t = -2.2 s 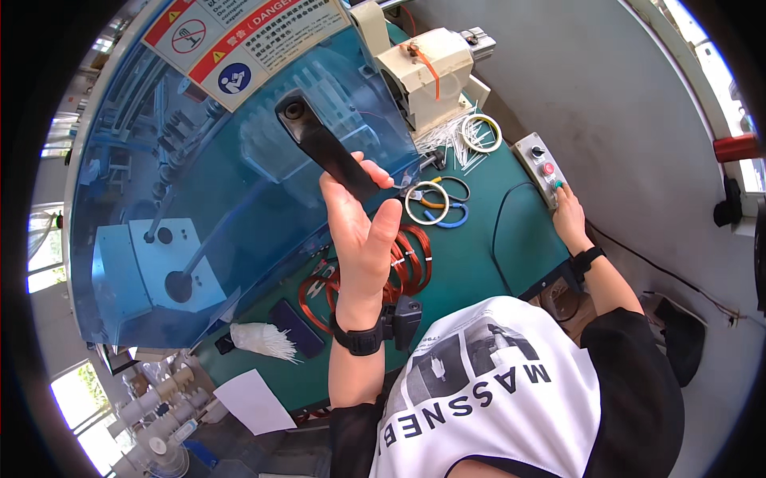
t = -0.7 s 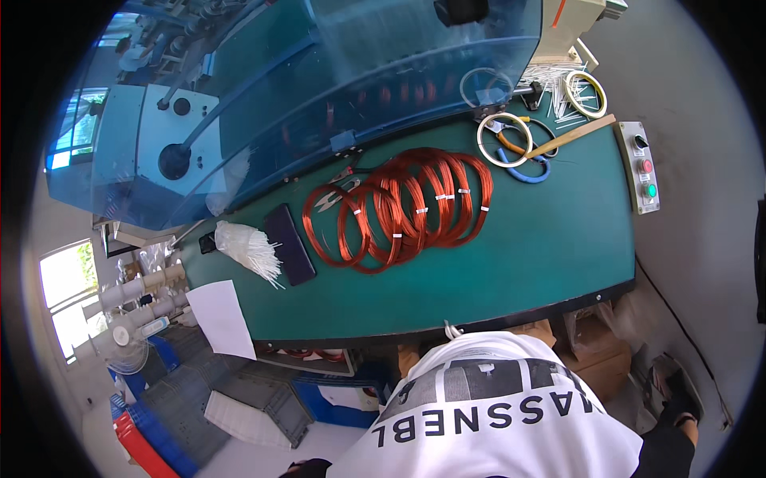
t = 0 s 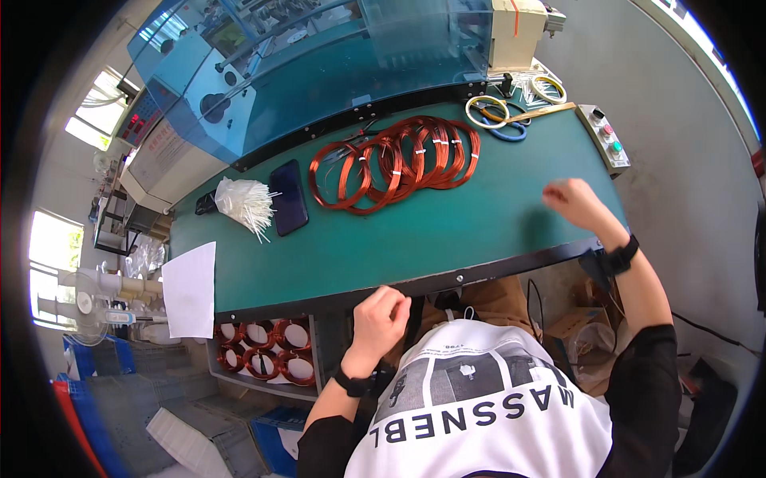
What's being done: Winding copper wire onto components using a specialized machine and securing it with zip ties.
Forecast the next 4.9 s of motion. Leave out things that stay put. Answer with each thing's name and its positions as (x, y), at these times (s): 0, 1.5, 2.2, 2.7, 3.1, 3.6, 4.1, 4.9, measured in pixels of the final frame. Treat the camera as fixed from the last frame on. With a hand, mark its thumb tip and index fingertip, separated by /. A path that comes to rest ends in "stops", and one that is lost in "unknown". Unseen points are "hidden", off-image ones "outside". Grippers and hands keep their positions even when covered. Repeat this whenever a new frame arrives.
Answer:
bundle of large copper coils: (357, 174) (357, 174) (351, 174) (369, 178) (382, 165) (418, 213) (420, 220) (422, 220)
bundle of copper coils: (437, 153) (437, 153) (437, 153) (437, 153) (446, 152) (470, 194) (474, 203) (474, 200)
flat yellow stick: (539, 112) (532, 170) stops
thin white tape roll: (487, 112) (534, 135) (535, 152) (536, 150) (532, 142) (537, 112) stops
blue and yellow handled scissors: (504, 119) (555, 139) stops
left hand: (409, 303)/(402, 306) (400, 271)/(398, 266) (362, 190)/(356, 187) (391, 212)/(379, 200) (430, 205)/(417, 169) (468, 250)/(452, 241) (471, 253)/(456, 254) (476, 242)/(459, 249)
right hand: (548, 202)/(551, 199) (563, 170)/(568, 162) (548, 158)/(551, 155) (538, 170)/(542, 168) (540, 164)/(539, 160) (527, 192)/(524, 177) (513, 170)/(511, 167) (517, 161)/(515, 154)

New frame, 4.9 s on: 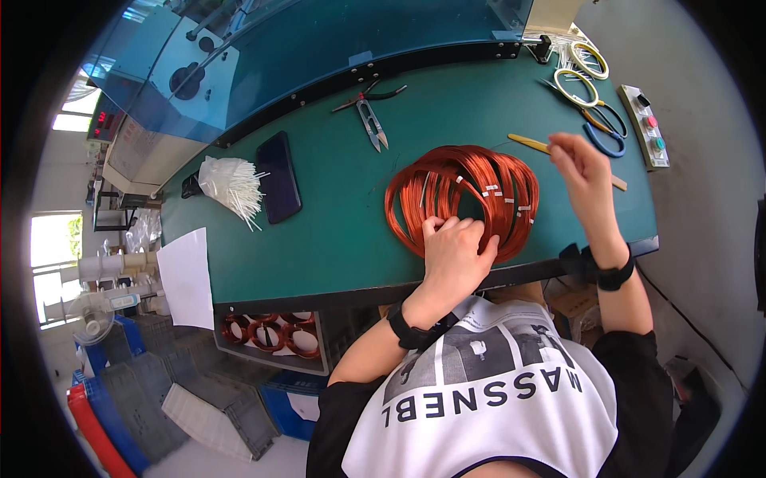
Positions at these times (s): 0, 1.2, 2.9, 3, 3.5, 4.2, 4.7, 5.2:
bundle of large copper coils: (431, 206) (410, 201) (409, 231) (410, 231) (402, 226) (447, 227) (441, 220) (454, 215)
bundle of copper coils: (497, 200) (498, 177) stops
silver thread snips: (372, 124) (372, 124) (372, 124) (372, 124) (372, 124) (372, 124) (372, 124) (388, 134)
left hand: (492, 238)/(474, 245) (412, 246)/(421, 246) (312, 214)/(364, 229) (334, 219)/(372, 232) (342, 229)/(355, 209) (406, 190)/(417, 188) (400, 188)/(403, 177) (385, 142)/(388, 127)
right hand: (549, 149)/(546, 139) (418, 173)/(399, 175) (382, 198)/(372, 210) (381, 200)/(372, 212) (367, 221)/(362, 237) (435, 191)/(439, 170) (429, 187)/(431, 168) (456, 175)/(455, 166)

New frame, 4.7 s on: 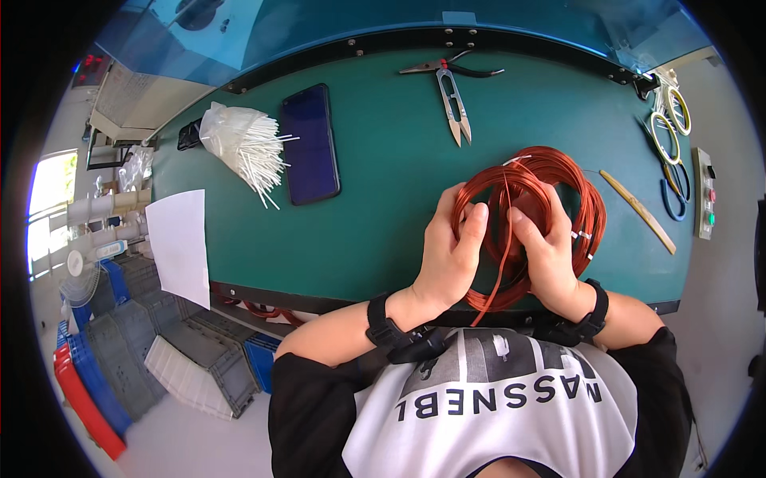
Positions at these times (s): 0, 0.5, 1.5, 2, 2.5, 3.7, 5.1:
bundle of large copper coils: (500, 237) (514, 233) (463, 193) (459, 201) (398, 200) stops
bundle of copper coils: (569, 203) (569, 203) (569, 203) (569, 203) (569, 203) (569, 203) (547, 253)
silver thread snips: (454, 106) (463, 120) (424, 107) stops
left hand: (483, 207)/(481, 186) (457, 129)/(465, 111) (459, 273)/(457, 240) (445, 260)/(455, 245) (470, 286)/(489, 266) (481, 273)/(476, 243) (541, 350)/(556, 306)
right hand: (512, 210)/(516, 184) (547, 206)/(543, 190) (518, 140)/(458, 158) (513, 145)/(452, 164) (491, 118)/(449, 148) (623, 249)/(621, 229) (593, 224)/(556, 216)

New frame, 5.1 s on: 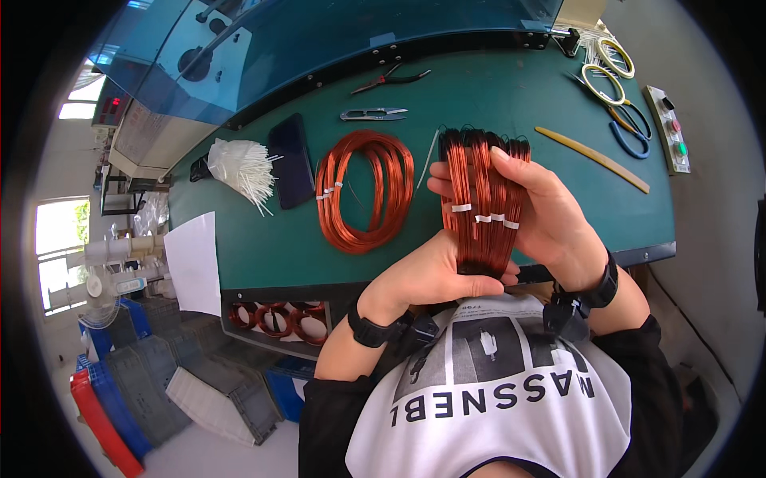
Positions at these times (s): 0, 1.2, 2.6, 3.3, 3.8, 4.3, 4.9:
bundle of copper coils: (485, 201) (470, 186) (434, 190) (444, 186) (425, 185) (429, 195) (437, 191)
left hand: (501, 294)/(511, 252) (454, 170)/(465, 174) (466, 260)/(471, 233) (460, 235)/(465, 220) (414, 232)/(417, 218) (413, 188)/(417, 206) (458, 225)/(475, 250)
right hand: (494, 150)/(461, 155) (482, 179)/(485, 154) (484, 114)/(435, 146) (496, 120)/(449, 141) (433, 151)/(428, 155) (446, 155)/(442, 160) (472, 116)/(453, 135)

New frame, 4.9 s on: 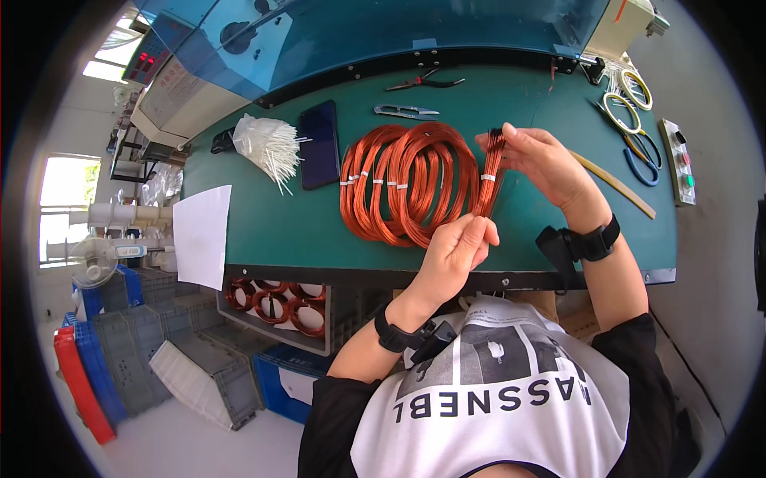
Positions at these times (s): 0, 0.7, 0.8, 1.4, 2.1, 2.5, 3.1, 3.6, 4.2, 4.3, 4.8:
bundle of copper coils: (467, 185) (520, 179) (519, 180) (514, 180) (478, 172) (453, 187) (458, 182) (458, 192) stops
silver thread snips: (406, 112) (406, 112) (406, 112) (406, 112) (406, 112) (406, 112) (406, 112) (405, 110) (498, 110) (542, 116) (619, 138)
left hand: (481, 221)/(492, 248) (518, 228)/(526, 223) (522, 219)/(528, 191) (500, 219)/(514, 234) (469, 206)/(494, 213) (391, 106)/(395, 93) (463, 201)/(449, 217) (420, 243)/(413, 252) (411, 242)/(408, 248) (411, 240)/(408, 246) (382, 213)/(375, 220)
right hand: (505, 124)/(484, 140) (527, 134)/(513, 141) (523, 137)/(512, 146) (512, 136)/(506, 146) (488, 130)/(471, 116) (466, 137)/(455, 135) (463, 128)/(461, 130) (421, 113)/(426, 106) (509, 119)/(514, 112) (550, 125)/(556, 119) (641, 157)/(646, 150)

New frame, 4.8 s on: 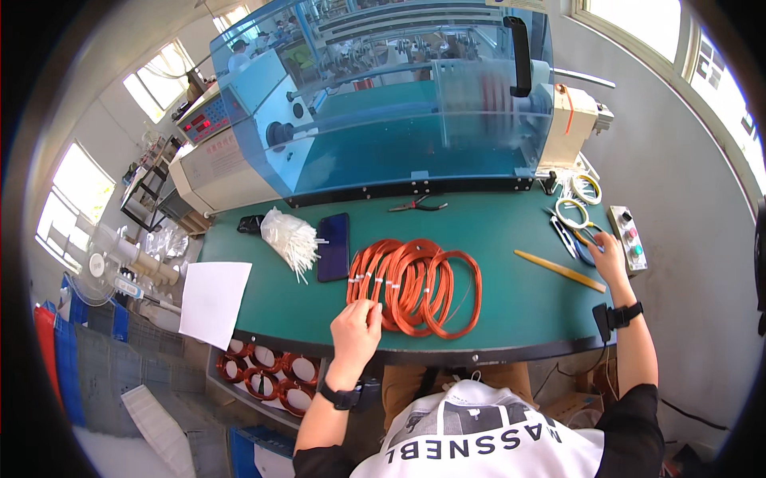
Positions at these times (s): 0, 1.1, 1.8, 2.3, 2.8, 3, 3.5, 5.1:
blue transparent machine cover: (383, 102) (417, 51) (292, 27) stops
flat yellow stick: (560, 270) (560, 270) (553, 129) (523, 102) (518, 104) (521, 105) (557, 54) (454, 11)
thin white wire sleeve: hidden hidden (477, 27) (467, 50) (453, 56) (454, 38) (451, 35) hidden
left hand: (378, 307)/(373, 311) (457, 69)/(455, 22) (402, 51)/(395, 43) (463, 58)/(452, 65) (457, 57)/(451, 62) (456, 54)/(447, 63) (445, 56)/(444, 56) (207, 156)/(193, 164)
right hand: (590, 247)/(595, 239) (600, 263)/(604, 251) (547, 134)/(552, 131) (515, 103)/(526, 106) (514, 106)/(524, 104) (517, 107)/(524, 105) (574, 43)/(572, 48) (466, 16)/(465, 14)

